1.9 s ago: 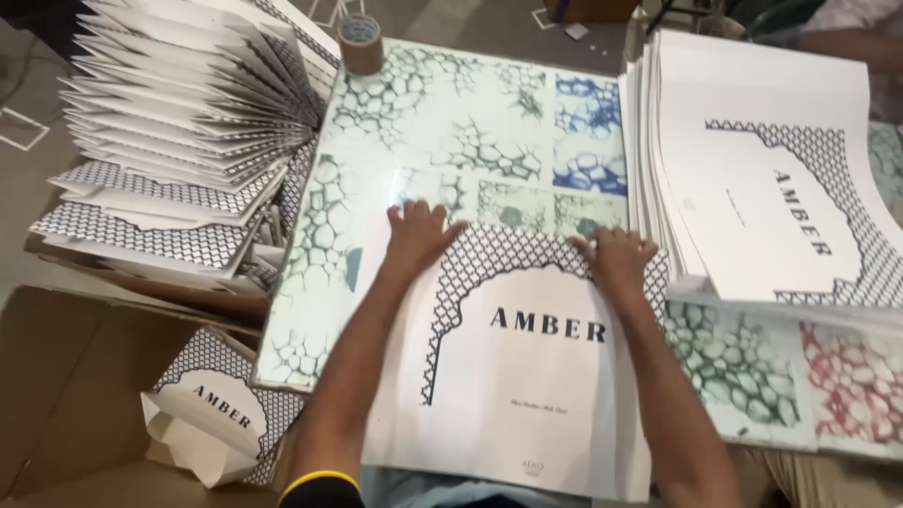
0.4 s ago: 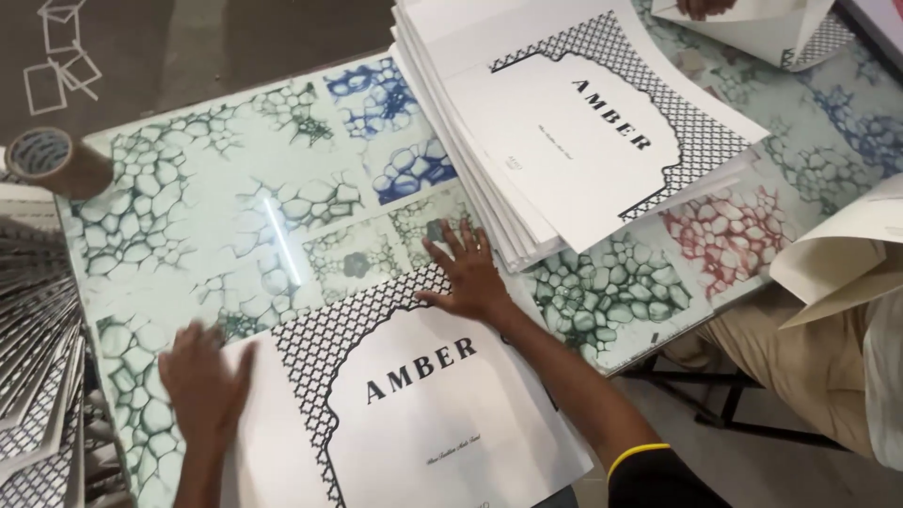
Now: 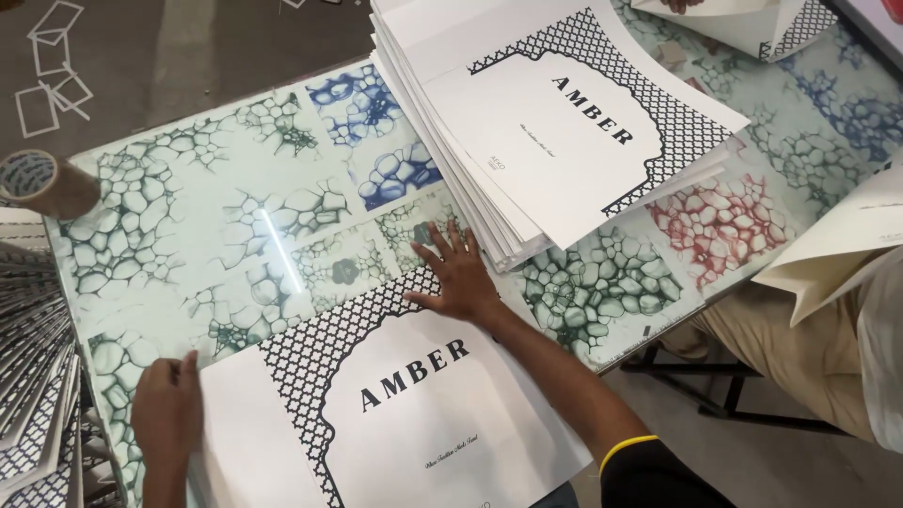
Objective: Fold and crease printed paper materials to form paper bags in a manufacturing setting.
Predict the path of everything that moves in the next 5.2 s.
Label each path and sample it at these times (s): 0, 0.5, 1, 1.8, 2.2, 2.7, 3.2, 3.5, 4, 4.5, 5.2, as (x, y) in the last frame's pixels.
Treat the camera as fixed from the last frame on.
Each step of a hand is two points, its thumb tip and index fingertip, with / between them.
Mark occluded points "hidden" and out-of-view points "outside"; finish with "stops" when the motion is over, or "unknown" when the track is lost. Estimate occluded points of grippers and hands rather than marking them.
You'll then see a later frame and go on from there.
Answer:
white AMBER printed paper bag: (384, 412) (370, 410) (372, 413) (382, 404) (380, 405) (368, 410) (379, 408) (386, 420) (386, 438) (424, 454) (362, 405)
left hand: (191, 355)/(182, 379) (165, 375)/(175, 376) (165, 371)/(179, 382) (268, 364)/(239, 321) (240, 348)/(181, 325) (269, 406)/(218, 389) (338, 488)/(280, 468) (338, 490)/(280, 470) (354, 467)/(248, 465) (370, 474)/(257, 453) (240, 467)/(198, 458)
right hand: (408, 296)/(417, 240) (422, 265)/(433, 257) (414, 273)/(427, 225) (411, 272)/(424, 221) (410, 274)/(423, 224) (408, 273)/(421, 223) (394, 281)/(409, 237) (287, 337)/(295, 307) (299, 365)/(314, 356) (298, 382)/(299, 375) (246, 349)/(216, 298)

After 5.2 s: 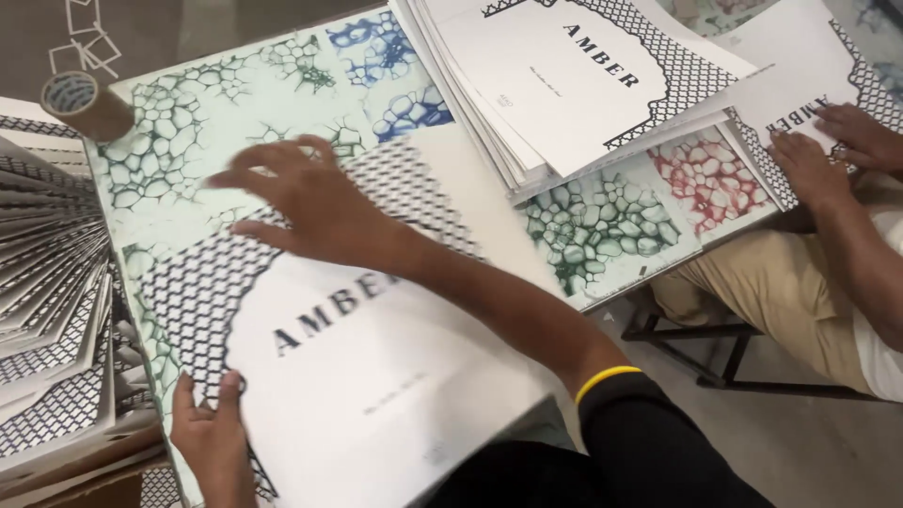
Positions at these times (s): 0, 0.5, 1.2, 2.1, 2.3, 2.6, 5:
white AMBER printed paper bag: (353, 332) (347, 330) (343, 330) (338, 316) (339, 322) (344, 328) (330, 327)
left hand: (236, 376)/(197, 369) (235, 370)/(192, 360) (219, 315)/(186, 279) (226, 311)/(197, 274) (221, 309)/(193, 275) (218, 311)/(186, 281) unknown
right hand: (238, 239)/(210, 186) (391, 253)/(405, 202) (386, 260)/(400, 219) (359, 221)/(362, 169) (364, 230)/(373, 173) (428, 315)/(443, 254) (491, 305)/(485, 291)

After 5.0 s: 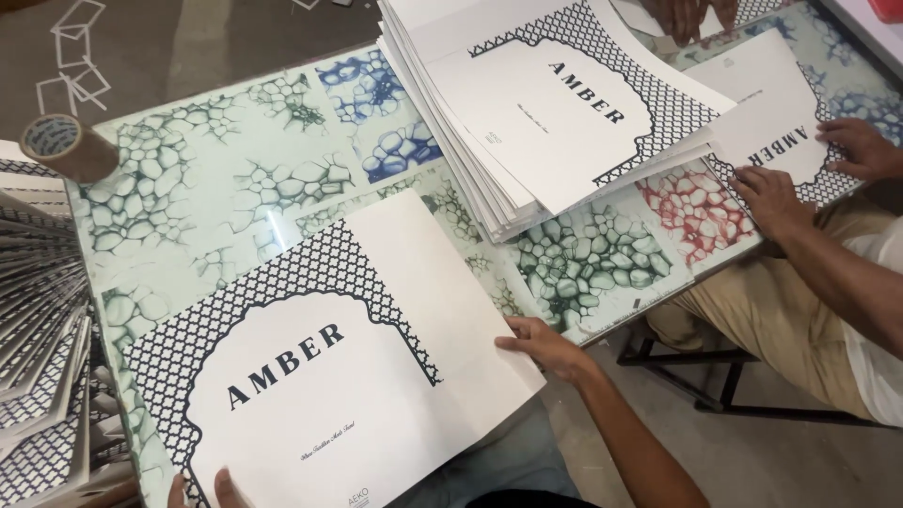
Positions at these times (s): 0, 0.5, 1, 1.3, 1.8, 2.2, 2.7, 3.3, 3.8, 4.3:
white AMBER printed paper bag: (332, 367) (331, 367) (320, 352) (334, 341) (312, 350) (322, 354) (333, 343) (334, 351) (334, 355) (345, 363)
right hand: (494, 339)/(487, 323) (472, 337)/(492, 298) (444, 331)/(472, 279) (467, 311)/(477, 297) (434, 336)/(444, 293) (436, 333)/(435, 296) (436, 318)/(447, 293) (431, 330)/(422, 299) (378, 264)/(407, 217) (381, 286)/(407, 236)

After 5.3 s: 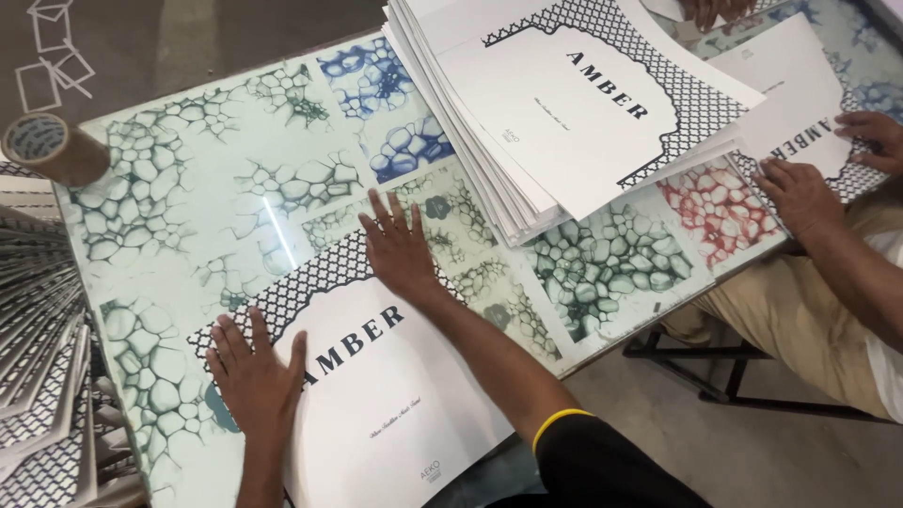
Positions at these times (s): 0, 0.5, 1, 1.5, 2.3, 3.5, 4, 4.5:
white AMBER printed paper bag: (353, 374) (370, 373) (368, 374) (366, 373) (351, 369) (368, 356) (374, 343) (288, 256)
left hand: (301, 335)/(251, 307) (289, 327)/(250, 292) (265, 311)/(195, 303) (275, 324)/(225, 293) unknown
right hand: (367, 245)/(366, 214) (354, 271)/(350, 227) (353, 270)/(359, 215) (350, 271)/(358, 212) (347, 266)/(357, 207) (449, 346)/(457, 304) (529, 274)/(506, 248) (477, 312)/(485, 267)

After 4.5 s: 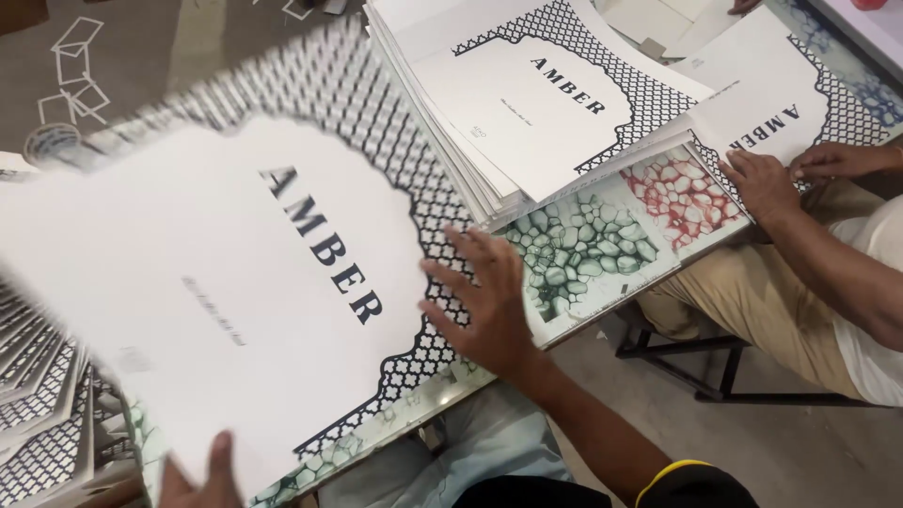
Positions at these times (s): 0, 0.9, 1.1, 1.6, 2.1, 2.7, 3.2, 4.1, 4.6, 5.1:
white AMBER printed paper bag: (240, 261) (352, 329) (346, 330) (351, 327) (349, 329) (330, 364) (298, 325) (347, 314) (349, 320) (324, 358)
left hand: (238, 432)/(216, 423) (373, 398)/(330, 366) (382, 395)/(340, 362) (380, 408)/(354, 386) (316, 491)/(315, 436) outside/(229, 485) (236, 458)/(204, 460) (388, 408)/(343, 379) (375, 463)/(322, 421) outside
right hand: (421, 307)/(426, 263) (387, 362)/(387, 304) (378, 354)/(381, 294) (318, 318)/(303, 257) (336, 330)/(318, 270) (391, 385)/(366, 369) (276, 229)/(249, 188) (329, 316)/(324, 273) (354, 308)/(349, 286) (417, 413)/(378, 404)

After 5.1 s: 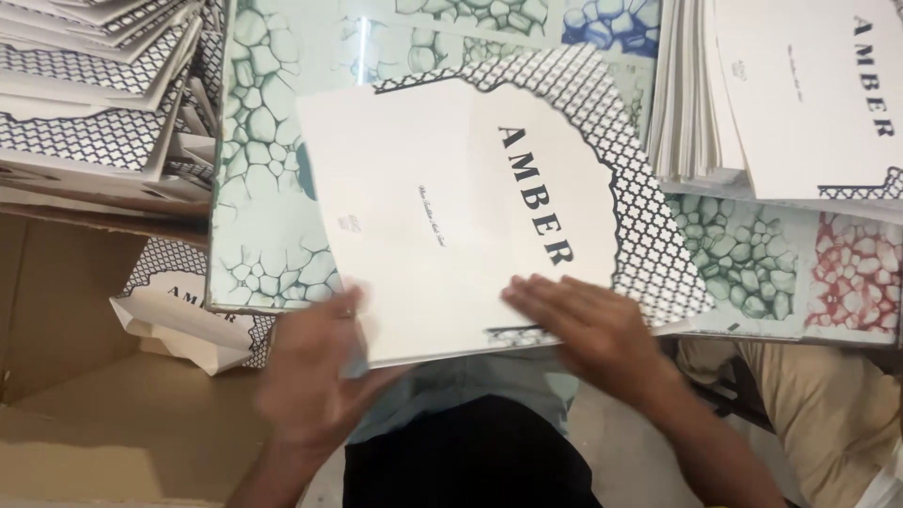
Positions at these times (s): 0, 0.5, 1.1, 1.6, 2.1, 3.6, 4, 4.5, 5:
white AMBER printed paper bag: (494, 212) (484, 187) (450, 183) (463, 195) (458, 198) (463, 193) (457, 189) stops
left hand: (392, 352)/(350, 325) (304, 240)/(272, 175) (364, 284)/(334, 274) (427, 321)/(421, 331) (464, 307)/(445, 264) (358, 233)/(357, 164) (353, 212)/(357, 171) (353, 184)/(365, 164) (359, 147)/(392, 144)
right hand: (538, 312)/(514, 284) (672, 205)/(674, 180) (548, 102)/(578, 50) (441, 213)/(453, 163) (443, 232)/(450, 140) (452, 193)/(457, 91) (450, 191)/(452, 95) (446, 224)/(447, 124) (449, 204)/(442, 106)

